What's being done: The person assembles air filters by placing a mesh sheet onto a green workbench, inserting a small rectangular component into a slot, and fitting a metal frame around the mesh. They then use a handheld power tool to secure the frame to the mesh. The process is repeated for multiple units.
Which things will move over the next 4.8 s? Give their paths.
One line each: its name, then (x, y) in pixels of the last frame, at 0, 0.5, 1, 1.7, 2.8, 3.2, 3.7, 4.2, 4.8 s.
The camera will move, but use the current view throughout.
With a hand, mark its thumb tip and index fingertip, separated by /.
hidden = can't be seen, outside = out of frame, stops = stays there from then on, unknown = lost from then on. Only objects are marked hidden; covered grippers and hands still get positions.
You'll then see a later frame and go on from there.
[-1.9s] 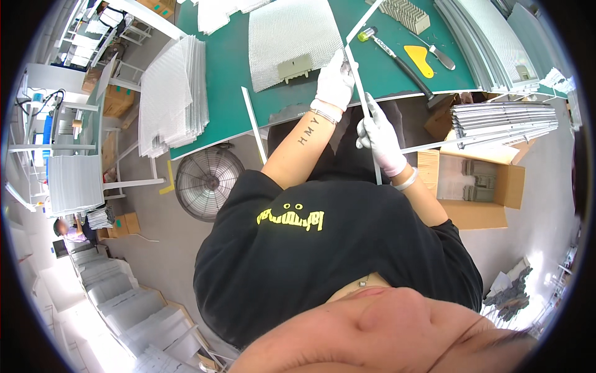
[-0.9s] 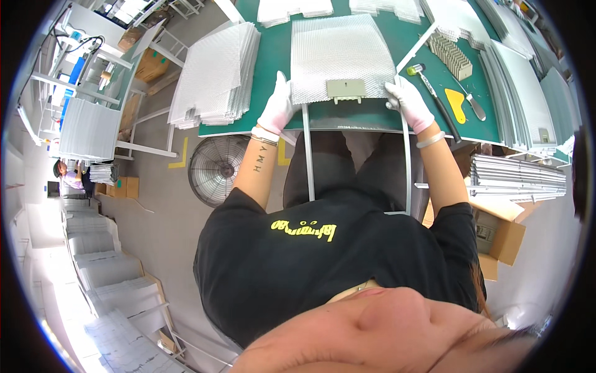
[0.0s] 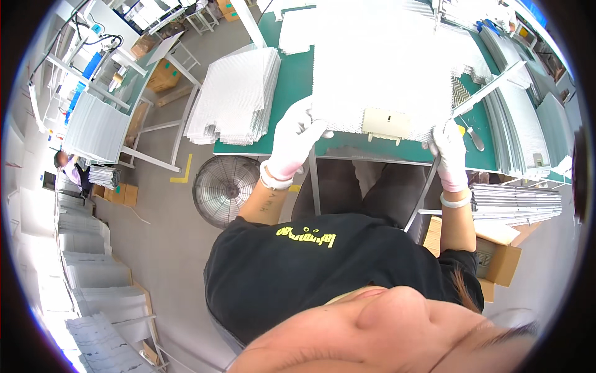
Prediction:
layered silver mesh panel with beige latch: (380, 65) (334, 27) outside outside (386, 31) (379, 58) (376, 96) (377, 101) (381, 90)
folding aluminium filter frame: (372, 163) (350, 144) (366, 86) (377, 87) (376, 82) (376, 90) (375, 101) (377, 106) (381, 92)
left hand: (321, 123)/(314, 93) (267, 122)/(269, 110) (286, 52)/(287, 44) (306, 56)/(305, 43) (321, 60)/(317, 53) (323, 79)/(314, 79) (331, 113)/(330, 100) (349, 133)/(313, 112) (318, 81)/(320, 73)
right hand: (435, 127)/(433, 128) (403, 107)/(400, 84) (436, 62)/(435, 54) (449, 76)/(451, 62) (441, 70)/(447, 75) (440, 83)/(444, 85) (418, 114)/(419, 104) (392, 133)/(421, 118) (467, 88)/(458, 90)

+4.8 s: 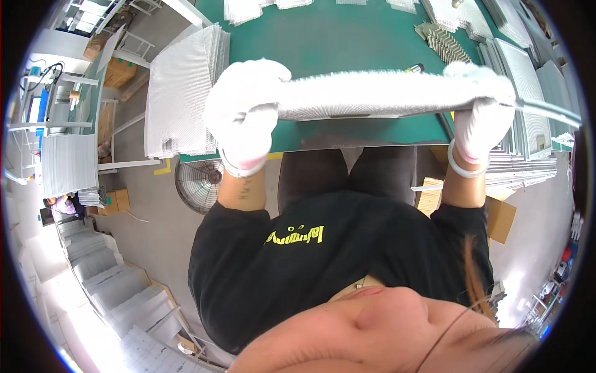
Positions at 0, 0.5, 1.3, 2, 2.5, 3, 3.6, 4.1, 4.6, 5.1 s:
layered silver mesh panel with beige latch: (363, 98) (362, 185) (360, 190) (367, 123) (366, 181) (368, 146) (363, 90) (361, 75) (354, 78) (342, 84)
folding aluminium filter frame: (363, 101) (362, 185) (360, 190) (367, 123) (366, 181) (368, 146) (363, 93) (361, 75) (354, 78) (342, 84)
left hand: (265, 97)/(266, 85) (310, 154)/(327, 132) (373, 137)/(385, 122) (277, 159)/(265, 154) (316, 163)/(332, 145) (285, 190)/(293, 165) (258, 86)/(264, 71) (264, 62)/(262, 57) (276, 60)/(268, 40) (260, 49)/(195, 42)
right hand: (487, 91)/(472, 85) (444, 233)/(450, 224) (451, 245)/(452, 231) (488, 129)/(479, 135) (453, 236)/(454, 214) (475, 186)/(468, 150) (464, 75)/(493, 55) (459, 55)/(450, 24) (436, 50)/(397, 15) (403, 42)/(348, 20)

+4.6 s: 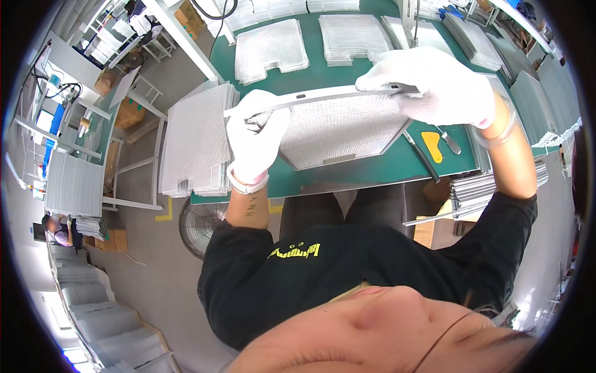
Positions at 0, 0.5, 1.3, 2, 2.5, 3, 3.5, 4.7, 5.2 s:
layered silver mesh panel with beige latch: (340, 126) (332, 130) (325, 125) (326, 128) (328, 133) (298, 90) (295, 107) (308, 104) (301, 106)
folding aluminium filter frame: (340, 126) (332, 130) (325, 125) (326, 128) (328, 133) (298, 90) (295, 107) (308, 104) (301, 106)
mallet with yellow-green head and black handle: (413, 144) (413, 144) (413, 144) (413, 144) (413, 144) (414, 143) (426, 145) (404, 141) (404, 141)
left hand: (285, 115)/(280, 100) (273, 107)/(227, 96) (255, 107)/(242, 96) (258, 108)/(247, 91) (265, 108)/(255, 93) (276, 66)/(279, 38) (381, 115)/(384, 107) (412, 131)/(399, 120) (409, 110)/(393, 105)
right hand: (396, 97)/(366, 77) (370, 96)/(333, 85) (369, 95)/(331, 83) (364, 93)/(334, 72) (299, 107)/(281, 90) (409, 146)/(414, 127) (437, 168)/(435, 146) (428, 119)/(428, 98) unknown

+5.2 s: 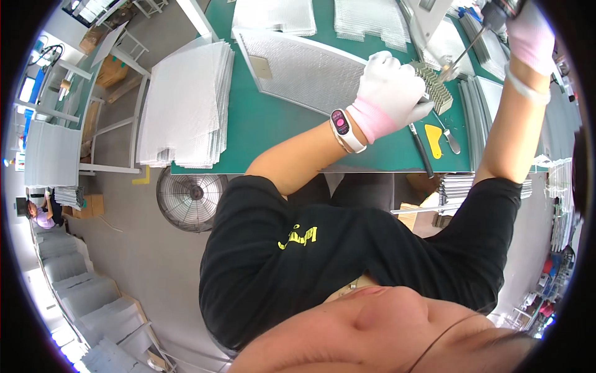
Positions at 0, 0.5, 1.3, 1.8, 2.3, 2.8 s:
layered silver mesh panel with beige latch: (307, 76) (310, 72) (308, 71) (318, 60) (316, 62) (308, 119)
folding aluminium filter frame: (307, 76) (310, 72) (308, 71) (318, 60) (316, 62) (308, 119)
orange power screwdriver with grey screw feeder: hidden hidden (472, 36) (505, 52) (508, 83) (457, 28)
left hand: (426, 104)/(409, 95) (425, 102)/(414, 99) (422, 103)/(406, 97) (431, 98)/(413, 93) (425, 100)/(410, 98) (342, 196)/(334, 187)

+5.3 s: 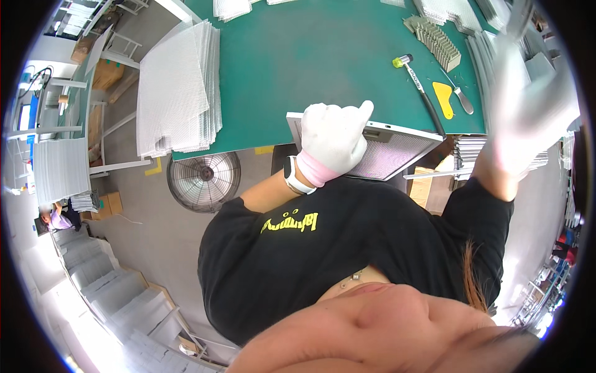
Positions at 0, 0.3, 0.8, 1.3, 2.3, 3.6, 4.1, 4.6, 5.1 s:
layered silver mesh panel with beige latch: (377, 151) (375, 149) (384, 149) (380, 154) (379, 152) (315, 138) (390, 162) (393, 165) (394, 169)
folding aluminium filter frame: (372, 147) (374, 144) (385, 142) (380, 152) (376, 148) (310, 131) (387, 155) (390, 158) (394, 162)
orange power screwdriver with grey screw feeder: (512, 33) hidden hidden hidden (400, 51) (421, 104) (441, 52) (379, 53) (375, 71)
left hand: (353, 130)/(368, 104) (361, 135)/(372, 107) (375, 140)/(376, 122) (358, 154)/(373, 140) (370, 143)/(366, 132) (372, 163)/(378, 138) (373, 149)/(378, 131) (376, 149)/(382, 125) (382, 152)/(388, 129)
right hand: (483, 52)/outside (383, 138)/(403, 101) (388, 142)/(403, 119) (519, 68)/(540, 43) unknown

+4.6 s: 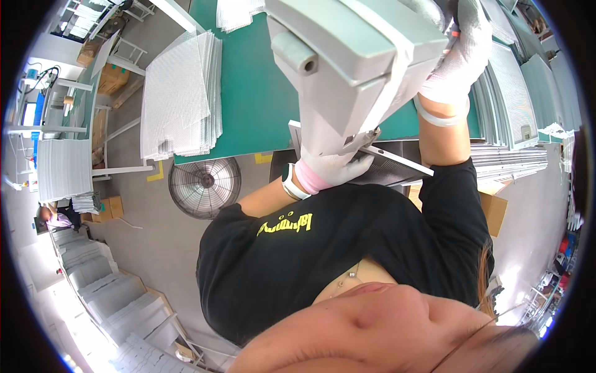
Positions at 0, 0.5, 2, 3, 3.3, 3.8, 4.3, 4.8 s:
layered silver mesh panel with beige latch: (380, 165) (381, 168) (331, 157) (510, 84) (509, 71) stops
folding aluminium filter frame: (377, 159) (381, 161) (331, 157) (510, 84) (509, 71) stops
orange power screwdriver with grey screw feeder: (368, 61) (365, 79) hidden outside stops
single notched silver mesh sheet: (175, 93) (175, 93) (175, 93) (158, 68) (261, 73) (305, 73) stops
left hand: (367, 153)/(372, 129) (373, 156)/(378, 133) (347, 119)/(340, 99) (153, 104)/(147, 98) (318, 121)/(318, 104) (274, 16)/(263, 13) (242, 11)/(223, 7) outside
right hand: outside (470, 4)/outside unknown

